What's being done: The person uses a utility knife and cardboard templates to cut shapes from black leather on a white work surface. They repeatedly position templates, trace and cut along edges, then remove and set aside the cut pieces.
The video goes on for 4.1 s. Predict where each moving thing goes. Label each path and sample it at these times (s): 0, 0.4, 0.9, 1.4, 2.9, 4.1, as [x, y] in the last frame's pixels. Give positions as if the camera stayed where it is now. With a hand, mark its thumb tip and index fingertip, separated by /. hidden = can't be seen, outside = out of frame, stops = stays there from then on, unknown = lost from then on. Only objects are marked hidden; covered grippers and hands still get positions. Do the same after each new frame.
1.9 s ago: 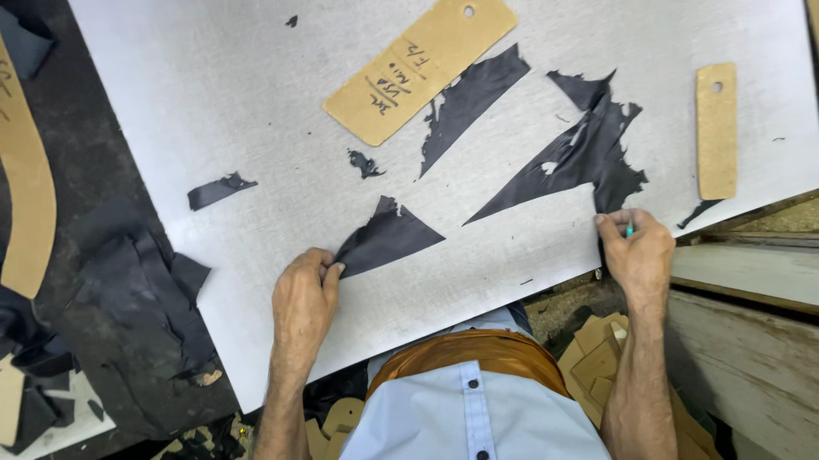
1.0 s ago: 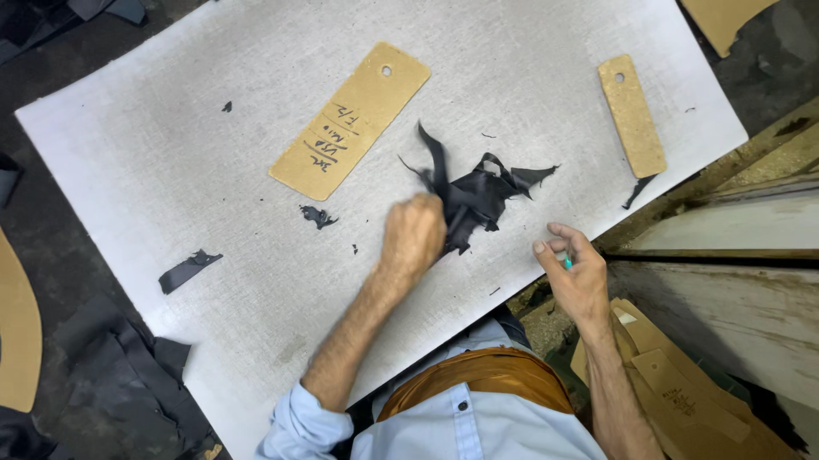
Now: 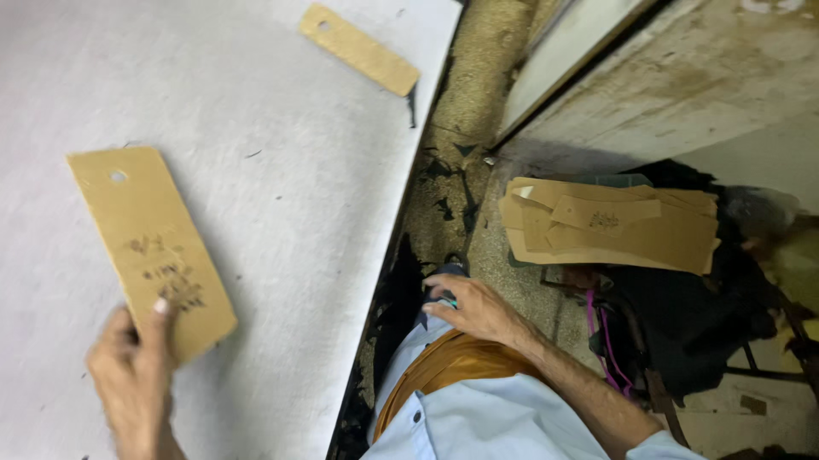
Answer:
teal utility knife: [448, 302] [559, 297] [592, 315] [566, 259] hidden outside
rectangular cardboard template with writing: [154, 253] [503, 247] [600, 211] [600, 211] hidden hidden
left hand: [173, 303]/[175, 309] [413, 301]/[392, 284] [392, 302]/[320, 278] [243, 313]/[145, 324] [339, 299]/[289, 297] [332, 300]/[284, 295]
right hand: [432, 309]/[430, 283] [533, 266]/[530, 268] [564, 297]/[564, 304] [519, 238]/[517, 230] outside outside

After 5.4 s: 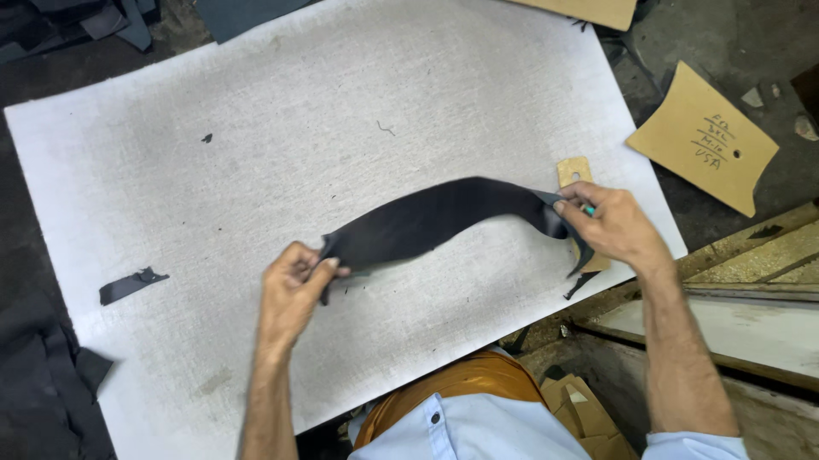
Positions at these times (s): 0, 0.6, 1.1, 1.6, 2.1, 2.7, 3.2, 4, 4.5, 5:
teal utility knife: [586, 210] [533, 261] [515, 255] [509, 271] [644, 161] [652, 76] outside outside [775, 139] [585, 317]
long black leather strip with blue-grey back: [448, 215] [412, 272] [412, 277] [440, 262] [608, 133] [521, 116] stops
long tapered cardboard template: [582, 10] [582, 10] [582, 10] [582, 10] [582, 10] outside outside [506, 88] stops
ragged black leather piece with hole: hidden hidden hidden hidden hidden outside outside outside [679, 80] [476, 303]
left hand: [327, 263]/[325, 271] [315, 330]/[299, 309] [361, 309]/[327, 293] [408, 310]/[420, 290] [416, 306]/[375, 271] [405, 319]/[368, 291] [392, 336]/[358, 314] [398, 336]/[364, 316] [405, 312]/[367, 284] [465, 311]/[455, 275]
right hand: [561, 209]/[562, 203] [511, 250]/[518, 231] [501, 251]/[511, 229] [479, 289]/[469, 242] [629, 163]/[626, 135] [626, 29]/[632, 14] outside outside [755, 104]/[739, 101] [533, 289]/[524, 278]

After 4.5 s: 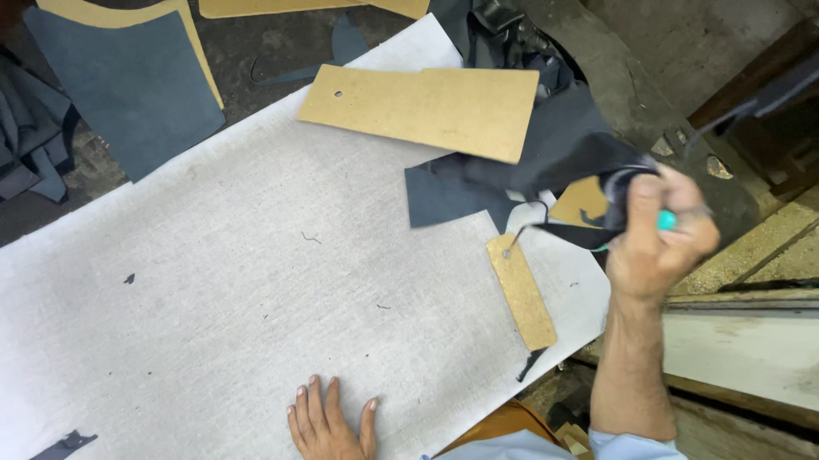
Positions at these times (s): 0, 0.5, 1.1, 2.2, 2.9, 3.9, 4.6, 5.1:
teal utility knife: [667, 220] outside [466, 355] [468, 372] [453, 350] [450, 366] [437, 378] [420, 391]
ragged black leather piece with hole: [576, 160] [412, 427] [317, 351] [281, 376] [300, 356] [303, 354] [290, 353] [279, 363]
left hand: [371, 404]/[328, 381] [414, 419]/[399, 382] [234, 420]/[255, 400] [214, 436]/[194, 427] [390, 385]/[326, 329] [416, 381]/[360, 319] [314, 411]/[238, 388] [323, 425]/[252, 395]
right hand: [640, 189]/[628, 184] [438, 445]/[429, 432] [436, 348]/[445, 320] [440, 356]/[445, 332] [424, 354]/[439, 352] [420, 361]/[431, 335] [416, 371]/[421, 341] [402, 381]/[409, 352]

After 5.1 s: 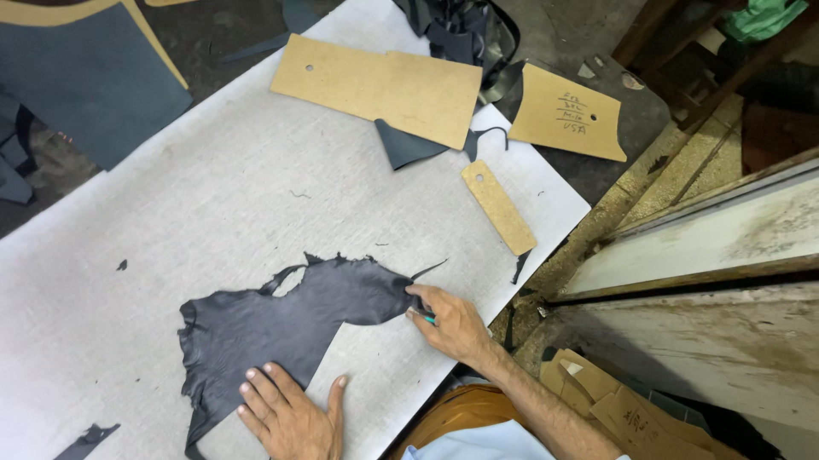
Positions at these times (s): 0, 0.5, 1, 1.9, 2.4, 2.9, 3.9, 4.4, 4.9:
teal utility knife: [427, 318] [436, 312] hidden hidden hidden hidden outside outside outside
long black leather strip with blue-grey back: [409, 146] [409, 146] [409, 146] [401, 151] [432, 110] [433, 112] stops
ragged black leather piece with hole: [288, 326] [283, 331] [402, 310] [407, 19] [407, 19] hidden hidden hidden hidden
left hand: [342, 378]/[266, 365] [369, 328]/[298, 306] [404, 317]/[409, 305] [418, 298]/[380, 288] [424, 290]/[385, 278] [447, 329]/[406, 302] [409, 426]/[387, 369] unknown
right hand: [409, 313]/[410, 288] [417, 315]/[406, 306] [450, 321]/[426, 295] [422, 159]/[414, 127] [403, 150]/[402, 118] unknown

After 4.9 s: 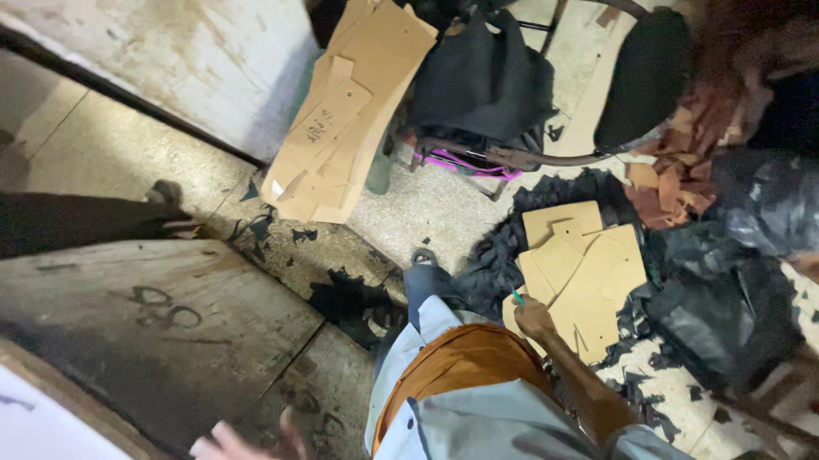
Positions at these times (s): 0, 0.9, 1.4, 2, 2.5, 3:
teal utility knife: [518, 300] [450, 110] hidden hidden [239, 142] outside
large black leather hide: [484, 87] [478, 93] [413, 117] [317, 151] [319, 212] outside
left hand: [288, 385]/[227, 387] [438, 311]/[433, 326] [435, 305]/[428, 318] [323, 354]/[258, 347] outside outside
right hand: [499, 292]/[501, 288] [439, 118]/[444, 92] unknown

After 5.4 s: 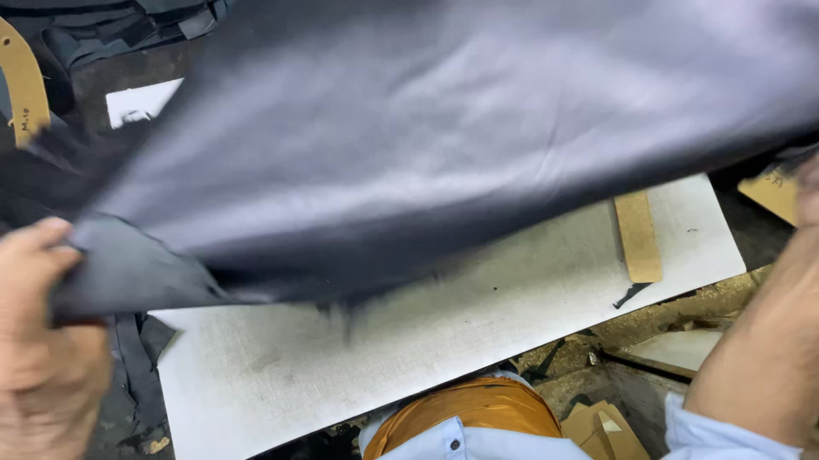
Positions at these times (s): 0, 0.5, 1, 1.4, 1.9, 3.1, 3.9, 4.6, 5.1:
teal utility knife: hidden [648, 257] [648, 299] [663, 309] [677, 307] [663, 296] [651, 303] [650, 306] [646, 301]
large black leather hide: [429, 134] [421, 207] [412, 229] [402, 238] [448, 234] [434, 211] [405, 238] [412, 223] [417, 223]
left hand: [92, 266]/[110, 233] [246, 385]/[257, 350] [337, 369]/[318, 318] [590, 315]/[563, 238] [344, 262]/[288, 228] [374, 303]/[335, 247] [441, 344]/[414, 281] unknown

